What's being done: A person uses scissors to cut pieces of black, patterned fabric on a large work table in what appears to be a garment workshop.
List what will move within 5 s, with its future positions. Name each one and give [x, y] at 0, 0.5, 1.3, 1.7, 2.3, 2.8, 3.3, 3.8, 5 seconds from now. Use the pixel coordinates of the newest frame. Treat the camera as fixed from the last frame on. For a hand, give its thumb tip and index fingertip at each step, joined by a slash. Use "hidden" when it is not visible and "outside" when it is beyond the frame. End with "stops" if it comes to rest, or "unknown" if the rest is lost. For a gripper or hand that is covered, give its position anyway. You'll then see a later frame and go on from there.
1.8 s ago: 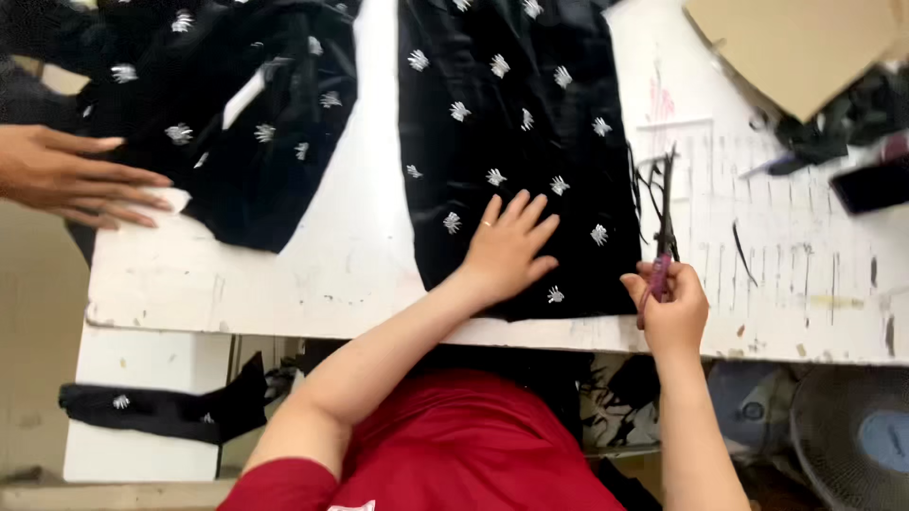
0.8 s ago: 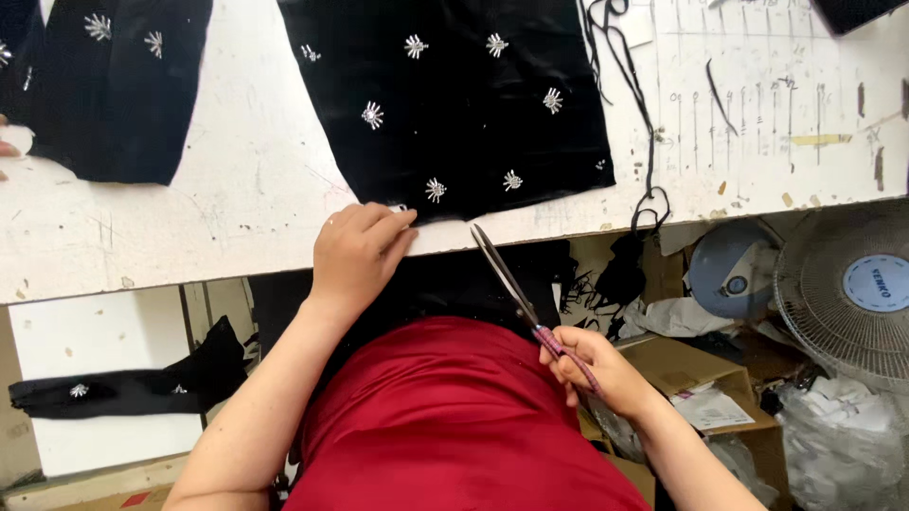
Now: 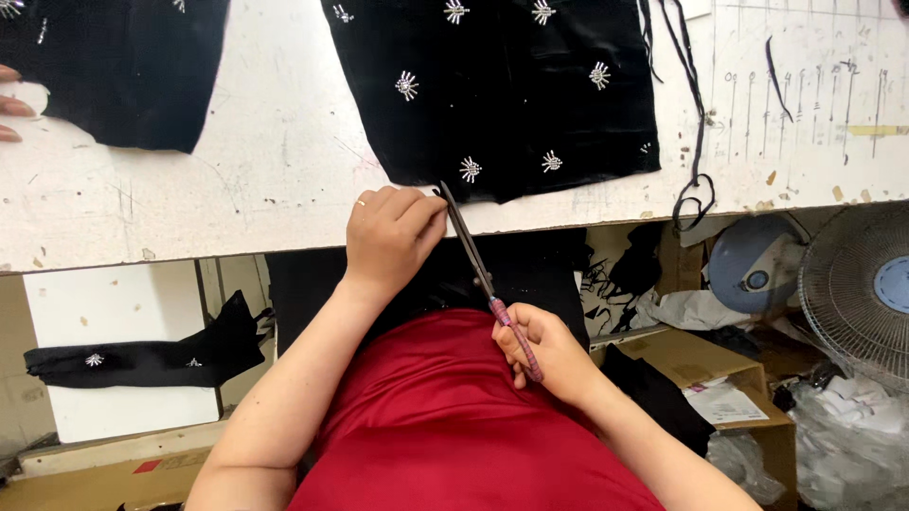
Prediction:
purple-handled scissors: [489, 287] [513, 286] [541, 227] [488, 233] [477, 252] [434, 238] [407, 216] [378, 176] [324, 71]
black patterned fabric piece: [497, 92] [493, 85] [483, 64] [485, 64] [485, 59] [473, 48] [456, 42] [441, 27] outside
thin black fabric strip: hidden hidden hidden hidden hidden hidden [369, 176] [357, 151] [341, 131]
left hand: [439, 206]/[440, 208] [429, 213]/[429, 215] [417, 241]/[415, 242] [386, 186]/[388, 186] [385, 179]/[388, 182] [383, 190]/[381, 196] [363, 200]/[357, 209] [357, 205]/[351, 213] [349, 211]/[343, 220]
right hand: [494, 329]/[499, 343] [537, 308]/[534, 333] [566, 262]/[580, 266] [508, 269]/[525, 275] [484, 296]/[505, 304] [446, 272]/[458, 294] [424, 242]/[423, 273] [394, 191]/[392, 241] [343, 57]/[352, 145]

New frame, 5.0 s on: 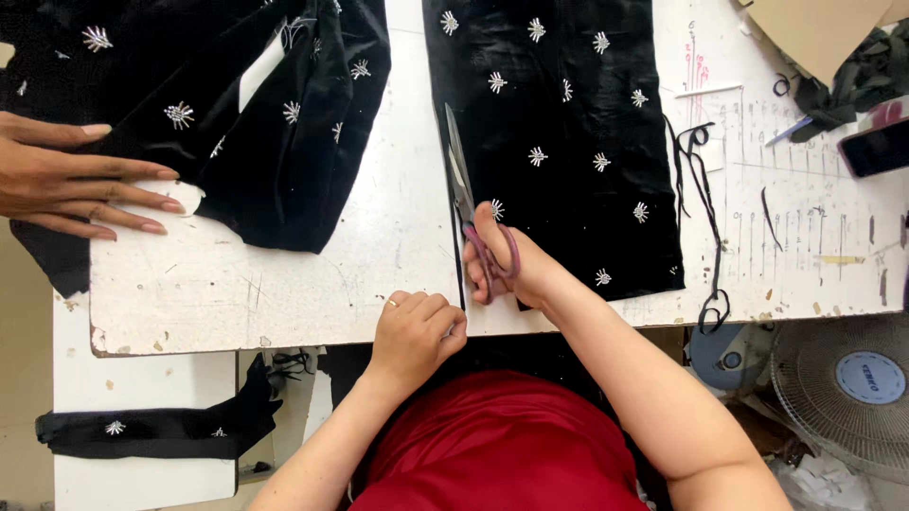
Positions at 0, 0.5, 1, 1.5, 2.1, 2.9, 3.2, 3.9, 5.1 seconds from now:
purple-handled scissors: [466, 210] [464, 177] [470, 134] [498, 84] [661, 156] [858, 244] stops
black patterned fabric piece: [554, 142] [559, 123] [568, 93] [605, 61] [622, 78] [652, 148] [568, 237] hidden hidden
black patterned fabric piece: hidden hidden hidden hidden hidden hidden outside outside [605, 149]
thin black fabric strip: [457, 248] [457, 243] [457, 233] [466, 244] [368, 447] hidden hidden hidden hidden
left hand: [458, 315]/[454, 323] [458, 318]/[456, 328] [457, 319]/[457, 331] [465, 326]/[467, 335] [372, 430]/[377, 428] [539, 214]/[537, 204] [439, 321]/[442, 324] unknown
right hand: [483, 201]/[464, 259] [477, 155]/[461, 222] [465, 127]/[472, 189] [470, 62]/[465, 142] [579, 146]/[612, 188] [682, 257]/[717, 238] [572, 236]/[567, 225] [196, 261]/[201, 251] [562, 242]/[548, 268]

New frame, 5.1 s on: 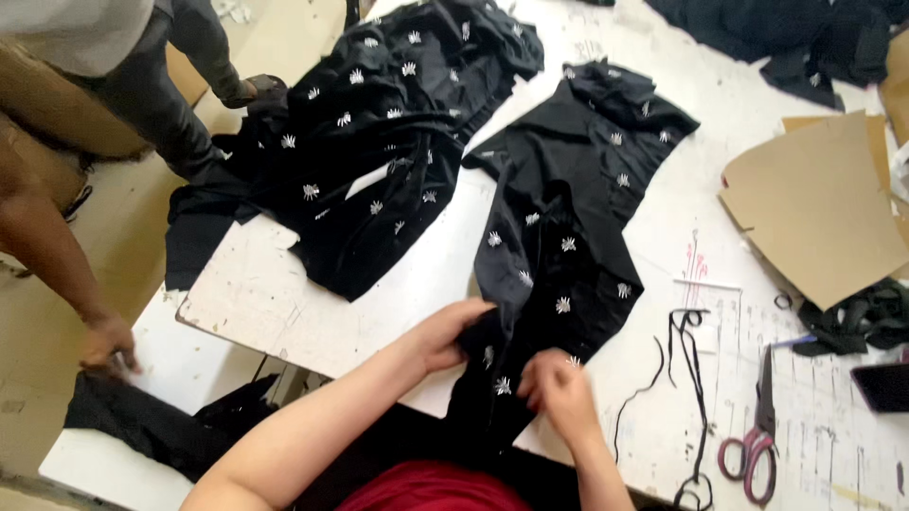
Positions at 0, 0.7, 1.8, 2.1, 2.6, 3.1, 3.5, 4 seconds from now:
black patterned fabric piece: [554, 270] [558, 242] [529, 221] [569, 186] [621, 177] [663, 155] [551, 289] [552, 291]
left hand: [499, 295]/[512, 311] [467, 275]/[463, 280] [462, 142]/[469, 138] [499, 149]/[497, 144] [581, 70]/[586, 69] [526, 49]/[535, 35] [462, 305]/[457, 284] [457, 243]/[442, 249]
right hand: [539, 353]/[525, 374] [580, 302]/[631, 288] [587, 211]/[594, 193] [620, 165]/[647, 159] [687, 214]/[654, 194] [771, 192]/[806, 141] [623, 359]/[649, 325] [629, 376]/[664, 360]

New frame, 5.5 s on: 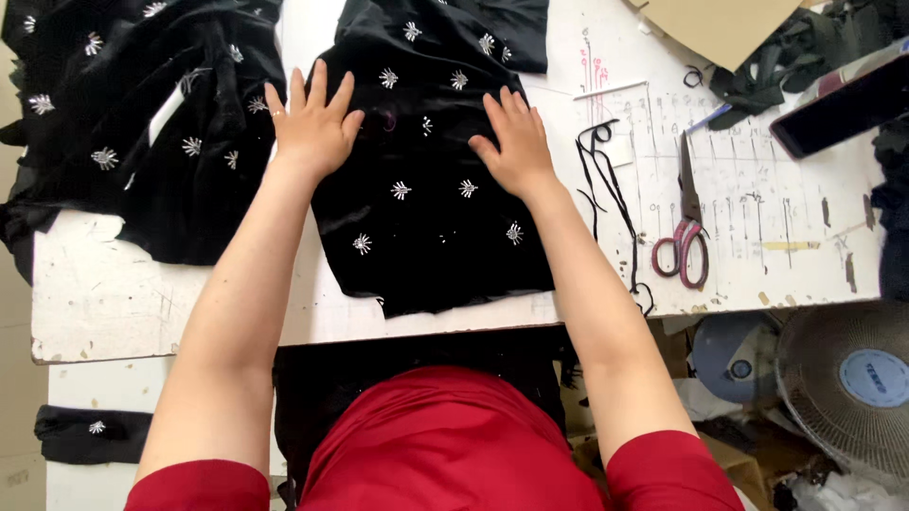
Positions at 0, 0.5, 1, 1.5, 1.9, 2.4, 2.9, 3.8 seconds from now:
purple-handled scissors: [687, 216] [698, 213] [691, 255] [594, 366] [590, 367] [596, 366] [596, 344] [588, 280]
black patterned fabric piece: [426, 170] [426, 170] [426, 170] [429, 187] [434, 188] [435, 187] [437, 183] [438, 165]
left hand: [362, 113]/[350, 78] [436, 231]/[434, 180] [549, 301]/[554, 292] [556, 301]/[554, 300] stops
right hand: [478, 137]/[491, 97] [661, 258]/[688, 252] [653, 312]/[661, 306] [595, 411]/[589, 421] [580, 411]/[584, 422] [581, 409]/[593, 428] [573, 381]/[588, 407] [561, 321]/[579, 351]

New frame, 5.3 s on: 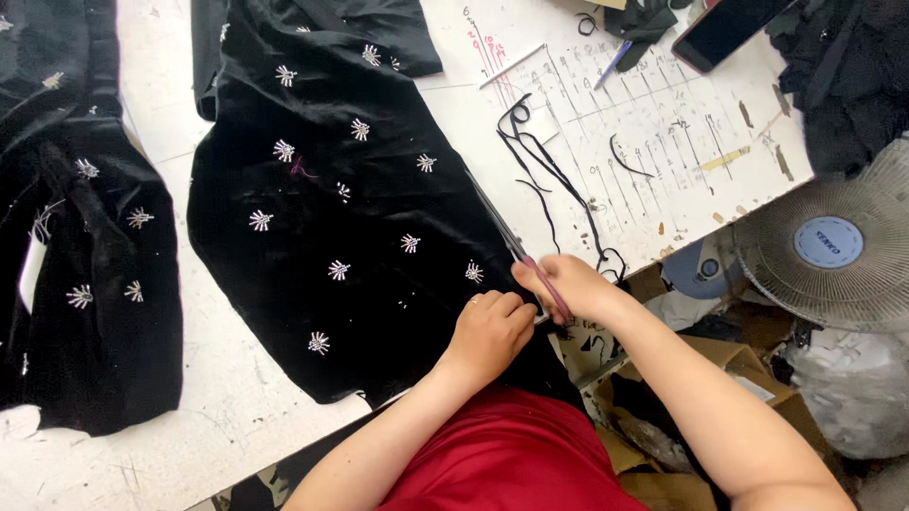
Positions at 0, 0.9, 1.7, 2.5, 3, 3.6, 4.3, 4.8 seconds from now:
purple-handled scissors: [517, 250] [523, 252] [521, 222] [545, 351] [505, 404] [490, 408] [460, 377] [450, 377]
black patterned fabric piece: [352, 213] [353, 215] [350, 212] [398, 230] [399, 247] [396, 259] [386, 253] [384, 250]
left hand: [533, 315]/[528, 314] [533, 318]/[529, 314] [526, 320]/[529, 301] [403, 209]/[382, 173] [412, 371]/[414, 366] [412, 373]/[413, 375] [359, 379]/[360, 379] [357, 375]/[360, 376]
right hand: [508, 265]/[541, 299] [509, 271]/[549, 302] [507, 246]/[541, 270] [583, 394]/[571, 395] [537, 440]/[540, 441] [505, 445]/[525, 449] [482, 400]/[502, 400] [475, 413]/[500, 402]

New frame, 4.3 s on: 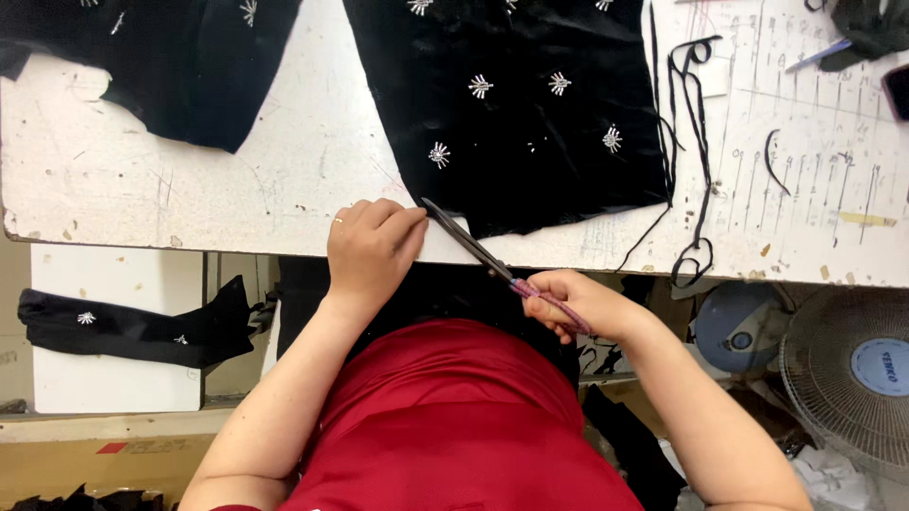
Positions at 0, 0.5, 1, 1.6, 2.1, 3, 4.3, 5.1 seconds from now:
purple-handled scissors: [506, 274] [497, 268] [489, 295] [466, 275] [453, 255] [421, 204] [552, 209] [592, 227]
black patterned fabric piece: [514, 102] [513, 100] [512, 101] [506, 96] [505, 93] [497, 80] [545, 51] [515, 84]
left hand: [418, 217]/[421, 216] [417, 213]/[420, 215] [407, 216]/[411, 222] [405, 225]/[406, 232] [404, 239]/[402, 248] [396, 240]/[393, 251] outside outside
right hand: [519, 303]/[532, 317] [505, 311]/[530, 317] [494, 323]/[507, 341] [464, 306]/[486, 327] [455, 281]/[468, 308] [424, 210]/[432, 259] [545, 238]/[569, 230] [583, 272]/[603, 257]

